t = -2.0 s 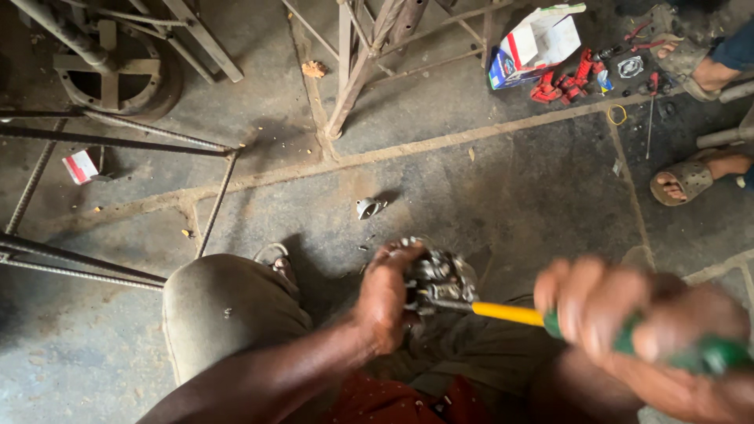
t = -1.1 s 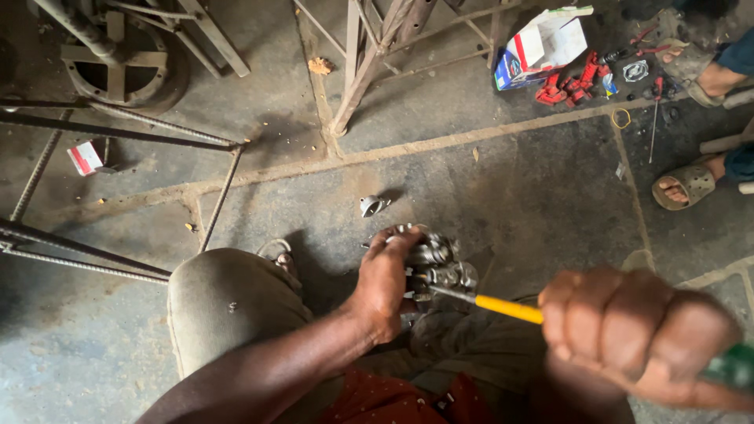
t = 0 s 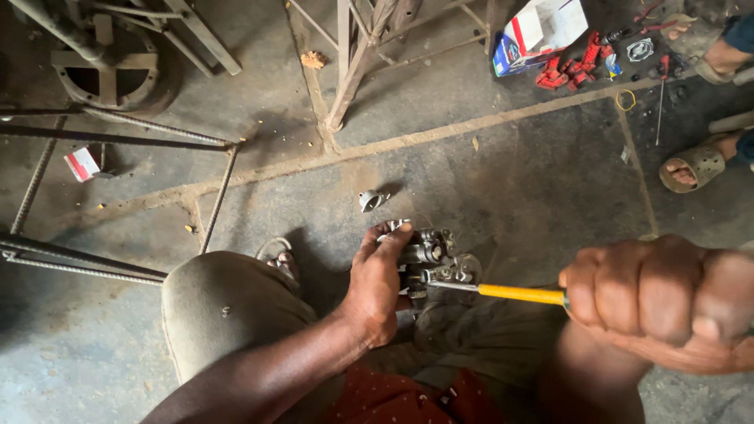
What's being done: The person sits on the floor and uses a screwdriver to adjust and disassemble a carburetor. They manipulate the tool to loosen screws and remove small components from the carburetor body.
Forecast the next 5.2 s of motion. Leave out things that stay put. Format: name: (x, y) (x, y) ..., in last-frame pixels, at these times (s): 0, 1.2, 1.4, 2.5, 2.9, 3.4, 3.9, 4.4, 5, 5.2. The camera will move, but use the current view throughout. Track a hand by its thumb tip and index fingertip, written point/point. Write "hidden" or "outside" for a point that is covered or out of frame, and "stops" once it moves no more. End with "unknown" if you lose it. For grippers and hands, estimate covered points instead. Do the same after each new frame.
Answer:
metal carburetor body: (422, 257) (413, 243) (418, 247) (415, 246) (424, 253) (410, 236) (409, 243) (399, 233) stops
green screwdriver handle: (654, 306) (646, 294) (654, 284) (652, 241) (658, 292) (652, 243) (630, 272) (630, 221) (646, 204) (632, 200)
yellow-sleeved screwdriver shaft: (500, 291) (487, 279) (494, 277) (496, 262) (497, 286) (495, 258) (486, 274) (477, 250) (485, 239) (480, 241)
small metal bracket with wire: (448, 273) (433, 257) (439, 260) (441, 258) (448, 273) (437, 249) (432, 258) (423, 246) stops
left hand: (404, 228)/(407, 226) (401, 232)/(393, 217) (403, 234)/(401, 223) (407, 230)/(400, 224) (419, 240)/(408, 233) (405, 226)/(394, 214) (403, 230)/(394, 221) (390, 219)/(383, 211) stops
right hand: (735, 324)/(704, 336) outside/(695, 295) outside/(701, 274) outside/(709, 241) outside/(726, 320) (736, 268)/(686, 240) (714, 275)/(651, 263) (641, 224)/(697, 182) (684, 217)/(711, 168) (693, 207)/(726, 159)

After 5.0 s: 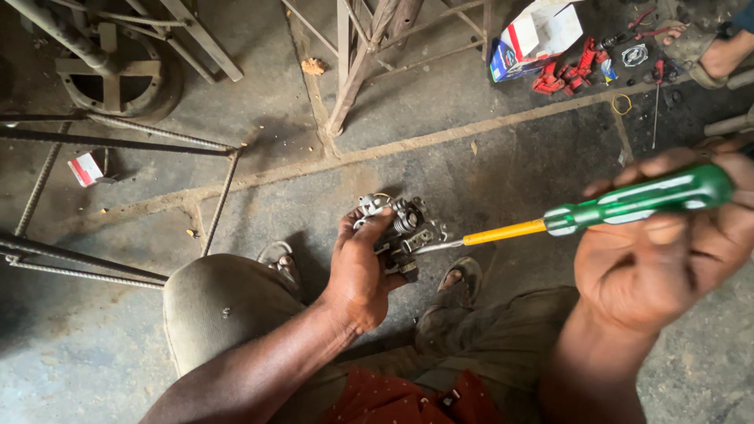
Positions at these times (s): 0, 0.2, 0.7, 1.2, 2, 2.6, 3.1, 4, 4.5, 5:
green screwdriver handle: (639, 200) (626, 197) (640, 200) (639, 204) (604, 218) (589, 201) (594, 206) (597, 226) (649, 216) (633, 191)
yellow-sleeved screwdriver shaft: (483, 237) (478, 239) (489, 242) (491, 246) (492, 250) (501, 243) (507, 246) (510, 255) (493, 249) (485, 238)
left hand: (384, 213)/(381, 209) (387, 217)/(384, 211) (406, 231)/(388, 212) (421, 250)/(391, 214) (410, 254)/(391, 217) (397, 250)/(385, 212) (395, 249)/(378, 214) (396, 254)/(377, 215) (405, 251)/(381, 211) (404, 247)/(378, 210)
right hand: (674, 212)/(700, 165) (684, 203)/(714, 157) (702, 197)/(732, 151) (707, 210)/(749, 167) (620, 212)/(676, 182) (604, 215)/(656, 174) (588, 228)/(658, 182) (555, 251)/(608, 185) (559, 241)/(623, 180) (547, 230)/(616, 156)

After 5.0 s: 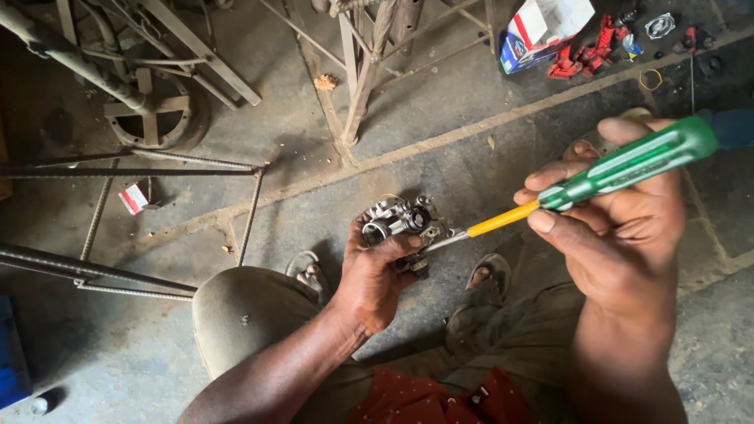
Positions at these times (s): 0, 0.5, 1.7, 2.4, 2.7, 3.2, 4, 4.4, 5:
metal carburetor body: (403, 225) (401, 224) (401, 224) (400, 222) (395, 220) (403, 220) (358, 179) (321, 161) (287, 174)
green screwdriver handle: (628, 165) (631, 179) (589, 139) (500, 151) (452, 187) (461, 196) (491, 210) (454, 269) (527, 168)
yellow-sleeved screwdriver shaft: (484, 226) (483, 232) (470, 216) (500, 208) (475, 227) hidden hidden hidden (475, 236)
small metal bracket with wire: (434, 233) (433, 231) (429, 228) (430, 227) (427, 232) (423, 242) (421, 238) (398, 231) (443, 190)
left hand: (413, 243)/(387, 211) (412, 242)/(385, 209) (409, 238)/(384, 208) (405, 236)/(383, 206) (402, 234)/(383, 206) (388, 210)/(387, 207) (324, 174)/(351, 161) (278, 167)/(307, 146) (240, 178)/(276, 155)
right hand: (546, 214)/(605, 131) (554, 214)/(600, 137) (477, 222)/(488, 169) (466, 218)/(472, 204) (436, 245)/(434, 218) (441, 248)/(435, 226) (446, 245)/(450, 232) (421, 247)/(428, 241) (458, 193)/(471, 181)

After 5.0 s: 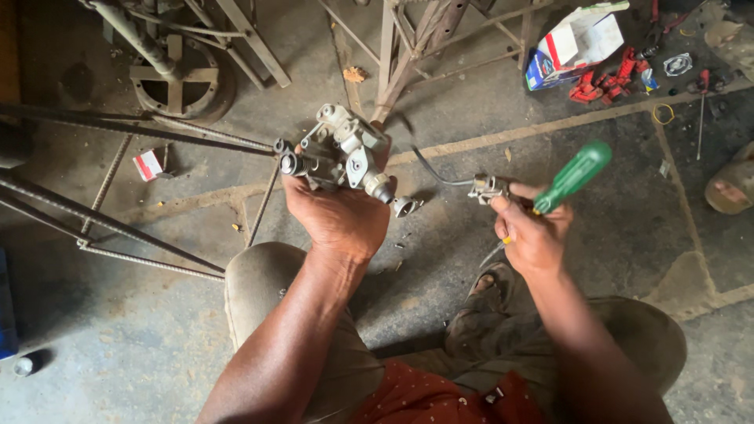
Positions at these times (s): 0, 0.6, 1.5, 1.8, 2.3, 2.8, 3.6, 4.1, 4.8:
metal carburetor body: (339, 153) (343, 158) (376, 153) (375, 151) (380, 154) (389, 156) (406, 177) (421, 186) (460, 218)
green screwdriver handle: (573, 177) (456, 200) (437, 242) (434, 239) (433, 253) (422, 257) (410, 252) (407, 247) (407, 247)
yellow-sleeved screwdriver shaft: (510, 238) (456, 258) (423, 289) (421, 283) (428, 294) (434, 313) (428, 295) (435, 296) (435, 296)
small metal bracket with wire: (488, 188) (429, 223) (420, 267) (414, 259) (418, 278) (413, 282) (420, 286) stops
left hand: (292, 152)/(333, 134) (294, 148)/(351, 123) (328, 141)/(386, 116) (330, 141)/(385, 118) (337, 141)/(378, 130) (344, 145)/(381, 134) (371, 145)/(396, 131) (389, 165)/(409, 144) (446, 222)/(449, 174)
right hand: (498, 195)/(513, 184) (419, 200)/(418, 203) (408, 221)/(394, 234) (408, 223)/(401, 232) (402, 238)/(400, 252) (401, 251)/(405, 247) (383, 207)/(393, 207) (450, 191)/(443, 145) (486, 271)/(491, 216)

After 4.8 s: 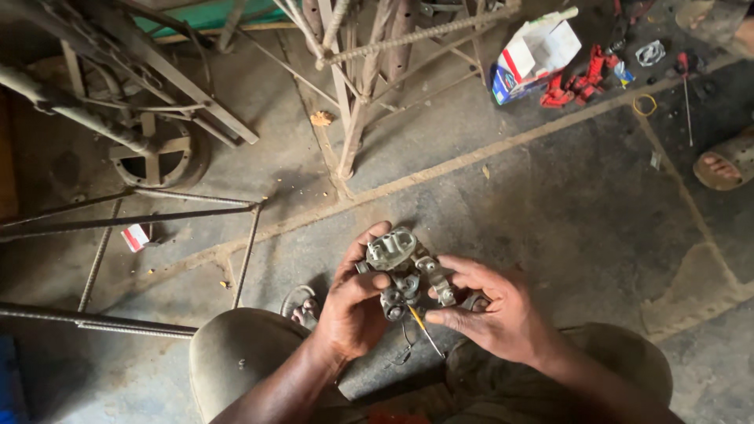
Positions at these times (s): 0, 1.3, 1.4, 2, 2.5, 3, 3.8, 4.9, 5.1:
metal carburetor body: (404, 271) (389, 238) (401, 240) (430, 229) (420, 217) (411, 179) (342, 197) (309, 210) (314, 210)
green screwdriver handle: (390, 284) (390, 284) (390, 284) (390, 284) (390, 284) (521, 138) (527, 153) (423, 228) (418, 211)
yellow-sleeved screwdriver shaft: (424, 327) (424, 327) (424, 327) (424, 327) (424, 327) (483, 186) hidden (334, 173) (326, 165)
left hand: (381, 283)/(386, 228) (361, 229)/(363, 206) (370, 225)/(378, 205) (398, 201)/(411, 199) (400, 191)/(403, 177) (384, 168)/(391, 148) (297, 183)/(327, 156) (264, 189)/(303, 165) (274, 190)/(309, 172)
right hand: (441, 319)/(442, 261) (332, 303)/(347, 286) (330, 301)/(345, 284) (351, 289)/(362, 279) (367, 274)/(374, 269) (467, 140)/(468, 134) (472, 165)/(485, 162) (379, 223)/(384, 215) (354, 206)/(353, 201)

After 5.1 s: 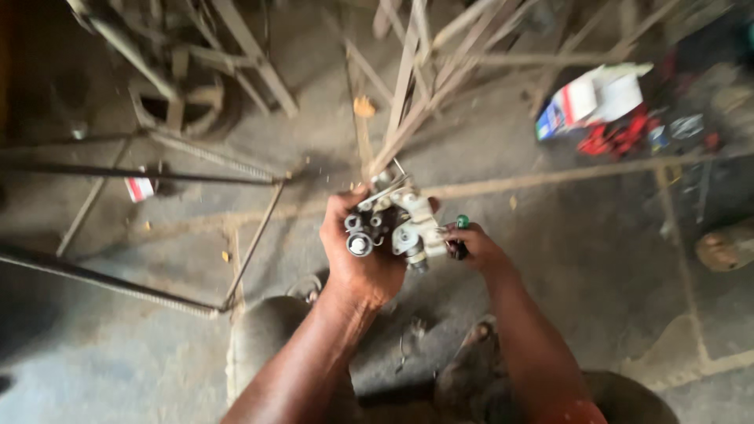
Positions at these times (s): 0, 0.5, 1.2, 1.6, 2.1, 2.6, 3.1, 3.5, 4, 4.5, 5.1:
metal carburetor body: (395, 224) (431, 270) (492, 392) (490, 402) (491, 399) (491, 391) (483, 388) (474, 401) outside outside outside
green screwdriver handle: (461, 233) (525, 272) (548, 254) (533, 267) (539, 270) (512, 289) (525, 273) (547, 260) (552, 250) (547, 248) (516, 280)
yellow-sleeved screwdriver shaft: (399, 171) (407, 201) (479, 317) (484, 324) (485, 327) (481, 329) (489, 319) (508, 337) (525, 344) (524, 342) (510, 380)
left hand: (357, 192)/(397, 180) (410, 225)/(451, 212) (507, 349)/(508, 360) (512, 359)/(505, 373) (514, 361)/(503, 377) (510, 353)/(492, 347) (497, 350)/(503, 344) (488, 352)/(506, 337) outside/(563, 396) outside/(543, 393) outside/(530, 382)
right hand: (416, 220)/(413, 214) (483, 292)/(475, 280) (578, 250)/(559, 224) (556, 269)/(541, 242) (562, 274)/(542, 241) (497, 308)/(522, 288) (532, 292)/(541, 233) (559, 262)/(566, 217) (564, 237)/(563, 225) (561, 236)/(557, 226) (552, 259)/(513, 258)

